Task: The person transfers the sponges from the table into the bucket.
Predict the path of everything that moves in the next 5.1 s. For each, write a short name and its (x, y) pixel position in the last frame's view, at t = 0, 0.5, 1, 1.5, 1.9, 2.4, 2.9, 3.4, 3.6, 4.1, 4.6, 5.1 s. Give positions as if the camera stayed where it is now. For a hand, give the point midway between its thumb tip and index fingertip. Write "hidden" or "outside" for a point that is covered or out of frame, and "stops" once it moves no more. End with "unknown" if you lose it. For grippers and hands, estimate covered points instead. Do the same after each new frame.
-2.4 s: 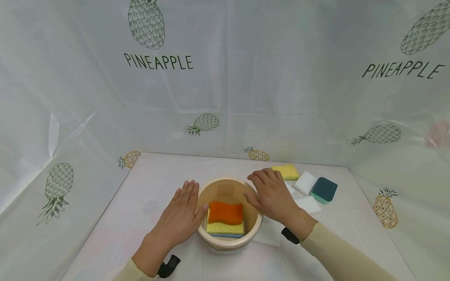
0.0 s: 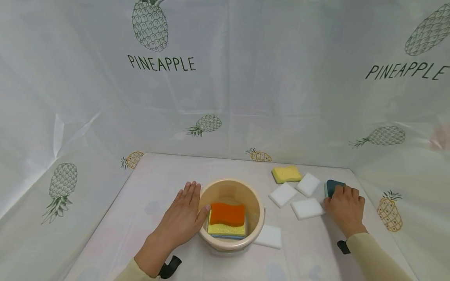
dark teal scouring sponge: (334, 188) (342, 192) (341, 192) (341, 191) (337, 183) (325, 177) (314, 175) (296, 175) (284, 174) (256, 178) (235, 191) (229, 200)
right hand: (339, 198) (356, 205) (355, 206) (355, 205) (350, 196) (338, 187) (328, 185) (309, 183) (297, 180) (268, 184) (245, 196) (237, 202)

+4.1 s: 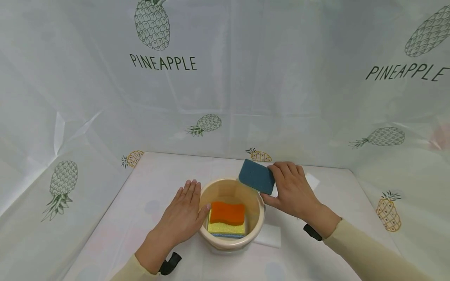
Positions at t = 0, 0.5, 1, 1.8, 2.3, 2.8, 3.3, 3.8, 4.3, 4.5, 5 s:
dark teal scouring sponge: (257, 177) (235, 191) (229, 199) (230, 209) stops
white foam sponge: (267, 235) (267, 235) (267, 235) (267, 235) (267, 235) (267, 235) (267, 235) (267, 235) (268, 235) (267, 235) (281, 215)
right hand: (269, 184) (246, 196) (238, 201) (236, 203) (249, 190) (282, 186) (283, 210) (274, 234) (273, 238) (274, 238) (295, 220)

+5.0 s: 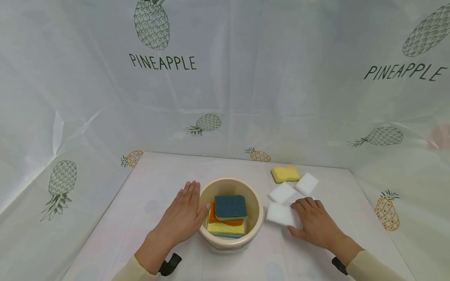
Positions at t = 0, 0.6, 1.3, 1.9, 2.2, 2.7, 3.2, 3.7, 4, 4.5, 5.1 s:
white foam sponge: (281, 215) (276, 181) (231, 207) (231, 210) (232, 208) (231, 205) (231, 199) (230, 199) stops
right hand: (294, 220) (287, 188) (241, 212) (239, 214) (240, 212) (239, 210) (239, 204) (238, 203) (237, 203) (241, 197) (279, 183)

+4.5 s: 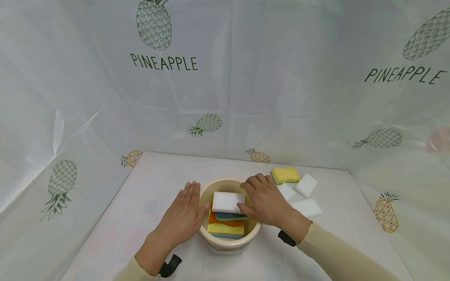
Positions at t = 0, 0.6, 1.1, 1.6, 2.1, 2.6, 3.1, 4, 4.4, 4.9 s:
white foam sponge: (307, 208) (307, 208) (307, 208) (307, 208) (306, 209) (304, 209) (300, 200) (276, 177) (252, 179) (235, 190)
right hand: (242, 198) (279, 184) (307, 196) (317, 206) (319, 211) (317, 211) (311, 203) (293, 182) (269, 185) (251, 195)

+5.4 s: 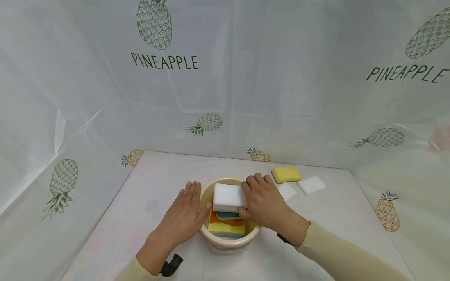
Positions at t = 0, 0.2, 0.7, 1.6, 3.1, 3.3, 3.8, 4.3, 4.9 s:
right hand: (246, 201) (246, 202) (249, 194) (296, 181) (298, 175) (296, 175) (295, 175) (298, 175) (298, 172)

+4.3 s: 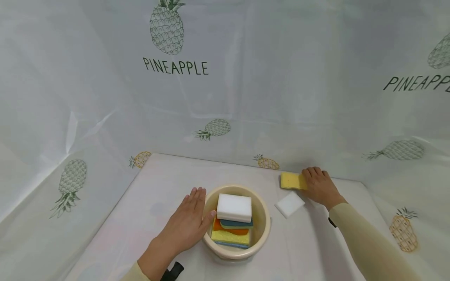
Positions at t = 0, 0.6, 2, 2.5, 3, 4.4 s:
yellow sponge with green backing: (294, 181) (295, 177) (279, 177) (264, 182) (241, 215) (231, 241)
right hand: (307, 184) (308, 181) (292, 182) (276, 189) (252, 220) (251, 222)

